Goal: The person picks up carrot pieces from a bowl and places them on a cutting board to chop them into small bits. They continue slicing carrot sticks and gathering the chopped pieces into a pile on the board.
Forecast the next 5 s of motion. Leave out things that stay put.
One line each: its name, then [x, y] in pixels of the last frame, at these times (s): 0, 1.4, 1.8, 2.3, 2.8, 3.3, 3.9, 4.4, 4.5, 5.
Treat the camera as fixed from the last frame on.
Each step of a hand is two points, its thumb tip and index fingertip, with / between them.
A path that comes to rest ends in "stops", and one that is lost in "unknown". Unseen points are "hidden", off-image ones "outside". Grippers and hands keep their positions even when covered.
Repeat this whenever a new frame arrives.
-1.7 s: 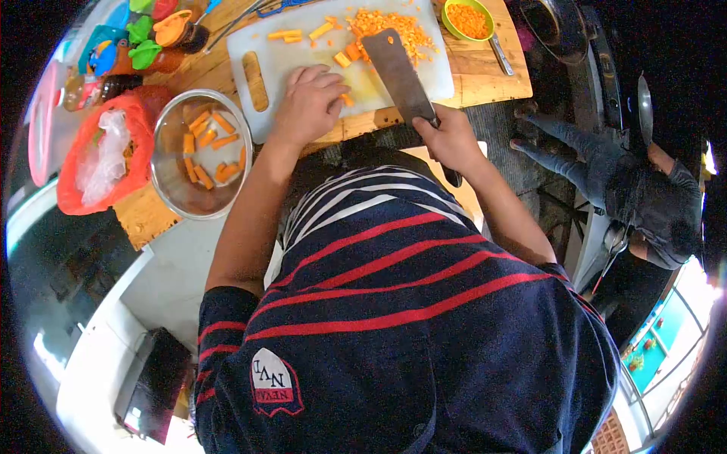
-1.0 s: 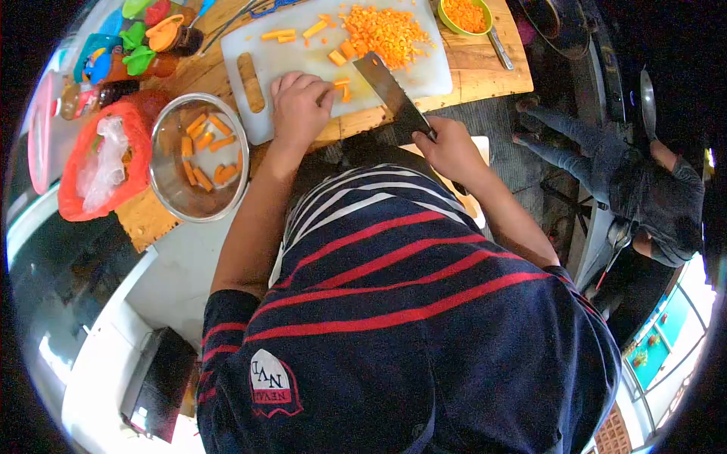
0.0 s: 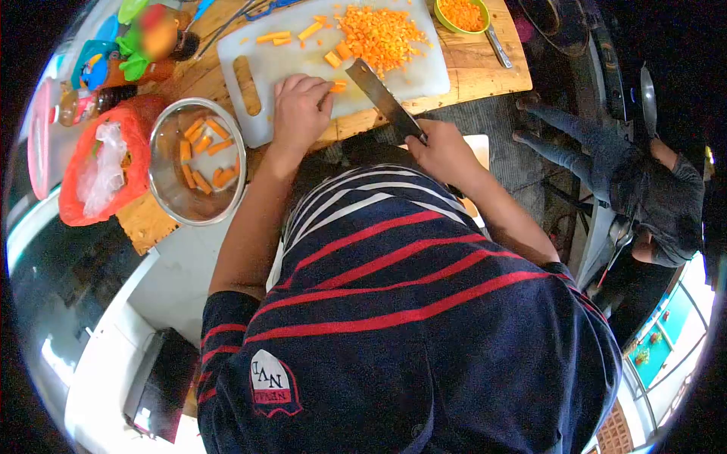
steel cleaver: [389, 106] [362, 101] [354, 98] [349, 97] [331, 77] [336, 91] [326, 84] [332, 79] [330, 82] [329, 88]
left hand: [330, 93]/[331, 82] [327, 94]/[325, 86] [324, 93]/[325, 89] [326, 93]/[323, 91] stops
right hand: [409, 136]/[414, 135] [383, 129]/[387, 120] [382, 128]/[383, 117] [377, 127]/[384, 123] [358, 105]/[366, 103] [366, 119]/[373, 117] [357, 113]/[365, 112] [357, 107]/[366, 105] [356, 112]/[366, 110] [358, 117]/[365, 115]

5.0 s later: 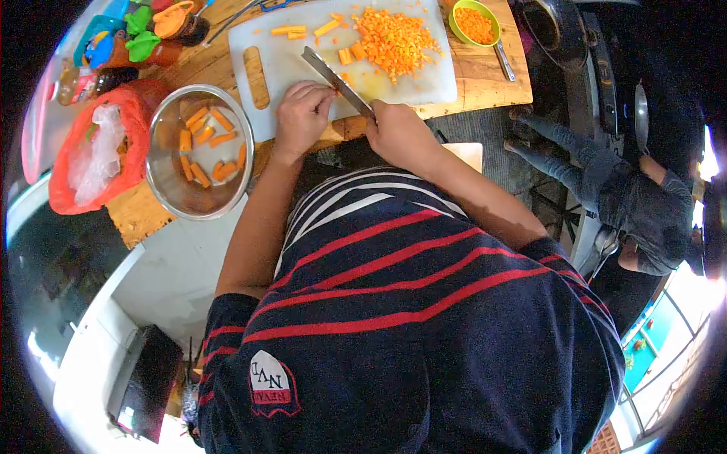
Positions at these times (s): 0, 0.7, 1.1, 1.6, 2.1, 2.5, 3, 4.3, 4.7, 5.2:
steel cleaver: [343, 87] [342, 79] [341, 87] [339, 87] [325, 75] [338, 83] [338, 86] [339, 78] [355, 101] [388, 96]
left hand: [330, 94]/[332, 90] [330, 93]/[331, 90] [329, 93]/[328, 90] [328, 94]/[328, 90] [324, 93]/[326, 89] [327, 95]/[327, 90] [327, 96]/[327, 91] [305, 87]/[310, 77] [298, 84]/[302, 72] [337, 57]/[338, 42]
right hand: [370, 119]/[376, 117] [366, 111]/[374, 109] [368, 119]/[374, 117] [366, 117]/[373, 117] [353, 106]/[360, 102] [365, 115]/[372, 114] [365, 117]/[372, 116] [362, 112]/[368, 110] [382, 131]/[384, 124] [414, 128]/[411, 117]

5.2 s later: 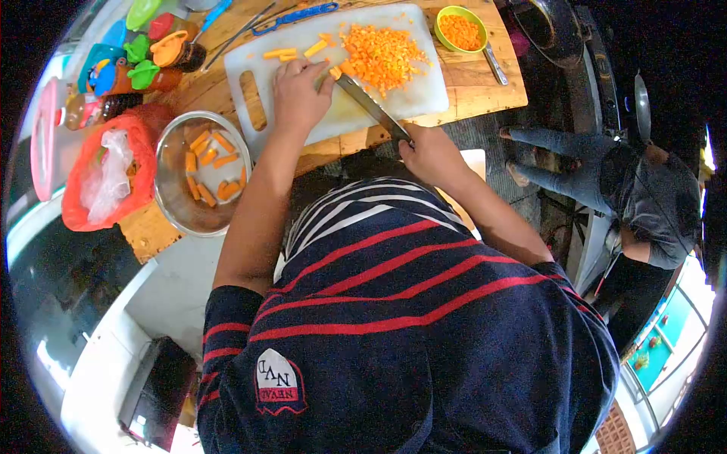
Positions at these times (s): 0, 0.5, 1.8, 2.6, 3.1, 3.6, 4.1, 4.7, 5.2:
steel cleaver: [377, 111] [387, 109] [414, 114] [365, 119] [385, 106] [378, 123] [378, 128] [366, 120] [356, 119]
short carrot chunk: [336, 73] [342, 74] [343, 66] [289, 97] [329, 110] stops
left hand: [327, 76]/[326, 61] [341, 79]/[341, 64] [345, 69]/[342, 58] [292, 98]/[286, 90] [323, 112]/[327, 101] [331, 110]/[324, 100] [331, 117]/[325, 106] stops
right hand: [404, 141]/[401, 130] [413, 141]/[417, 137] [426, 145]/[430, 144] [394, 146]/[393, 136] [404, 138]/[403, 126] [399, 151]/[401, 144] [403, 157]/[407, 157] [390, 150]/[389, 140] [385, 146]/[387, 135]

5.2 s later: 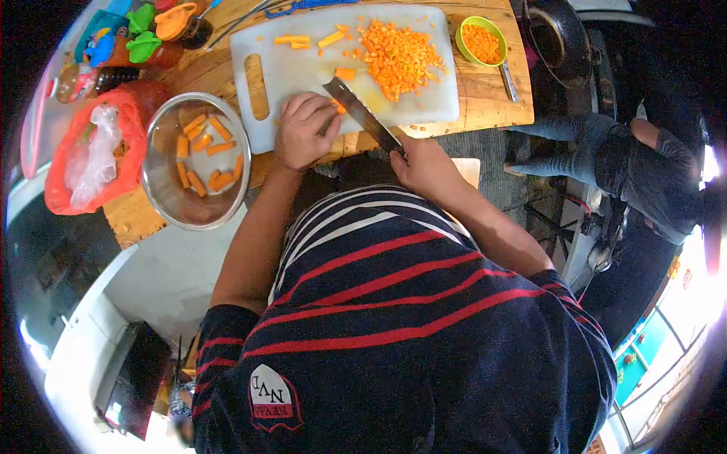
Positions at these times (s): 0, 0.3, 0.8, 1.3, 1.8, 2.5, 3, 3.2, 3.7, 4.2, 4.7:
steel cleaver: [366, 119] [362, 118] [355, 110] [350, 104] [345, 107] [336, 95] [377, 99] [383, 107] [373, 120] [367, 120] [356, 112]
right hand: [393, 151]/[395, 140] [393, 149]/[395, 138] [382, 139]/[386, 134] [377, 136]/[383, 135] [375, 138]/[379, 135] [361, 125]/[369, 118] [393, 137]/[395, 119] [400, 141]/[401, 129] [395, 151]/[392, 135] [393, 151]/[390, 137] [387, 144]/[391, 140]

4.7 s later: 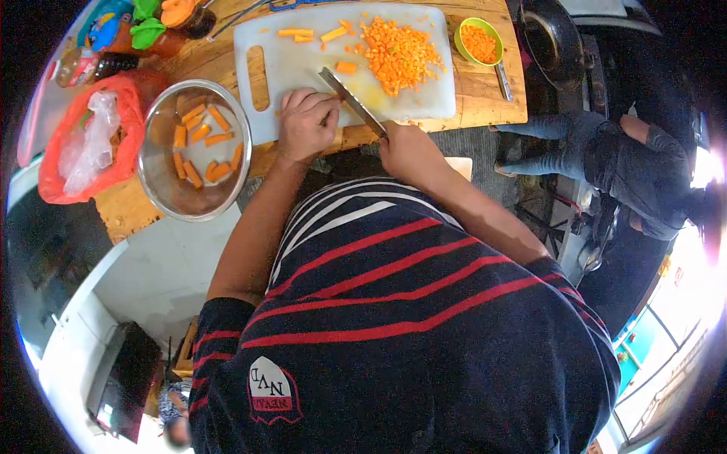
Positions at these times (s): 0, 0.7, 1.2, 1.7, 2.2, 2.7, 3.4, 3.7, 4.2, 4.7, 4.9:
steel cleaver: [357, 106] [348, 97] [345, 99] [335, 90] [339, 93] [329, 88] [340, 92] [341, 96] [335, 98] [325, 87] [343, 79]
left hand: [335, 104]/[337, 101] [332, 105]/[332, 102] [332, 104]/[331, 103] [332, 103]/[330, 102] [331, 104]/[330, 104] [327, 104]/[328, 102] [328, 104]/[325, 100] [325, 105]/[323, 100] [327, 106]/[326, 101] [325, 103]/[324, 99] [324, 99]/[323, 93]
right hand: [386, 138]/[389, 134] [373, 132]/[380, 130] [373, 133]/[380, 131] [363, 121]/[370, 118] [366, 126]/[373, 125] [358, 119]/[364, 116] [367, 127]/[374, 122] [366, 132]/[374, 126] [365, 129]/[371, 126] [351, 118]/[360, 116] [363, 114]/[371, 112]

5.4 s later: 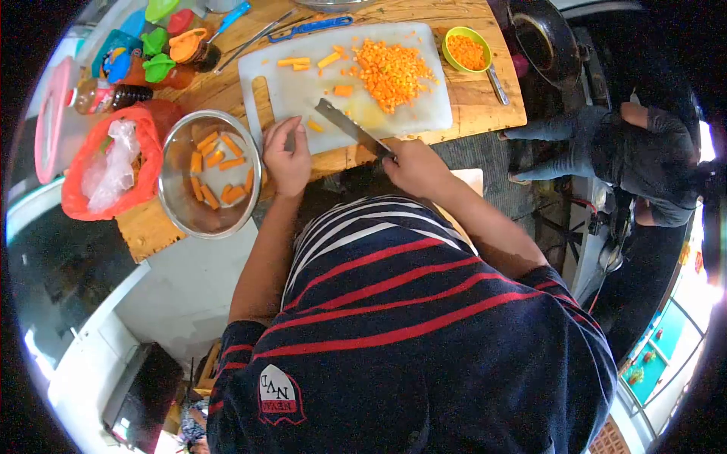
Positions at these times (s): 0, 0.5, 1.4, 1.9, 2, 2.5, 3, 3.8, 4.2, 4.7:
steel cleaver: [358, 133] [394, 108] [399, 106] [395, 109] [391, 111] [425, 102] [417, 119] [411, 107] [398, 96] [391, 96]
short carrot chunk: [343, 91] [343, 91] [343, 91] [343, 91] [343, 91] [343, 91] [344, 78] [326, 87] [308, 116] [315, 119]
pile of diced carrot: [392, 74] [395, 68] [405, 66] stops
left hand: [299, 123]/[297, 116] [324, 95]/[319, 81] [398, 74]/[386, 35] [354, 53]/[350, 35] [344, 57]/[342, 45] [335, 83]/[331, 69] [351, 81]/[348, 65] [331, 88]/[325, 84] [312, 116]/[307, 107] [316, 119]/[311, 108]
right hand: [386, 159]/[388, 153] [429, 130]/[438, 119] [420, 132]/[430, 110] [415, 138]/[427, 111] [413, 140]/[424, 111] [436, 136]/[444, 125] [434, 153]/[439, 142] [432, 130]/[436, 126] [412, 121]/[415, 120] [403, 117]/[409, 123]

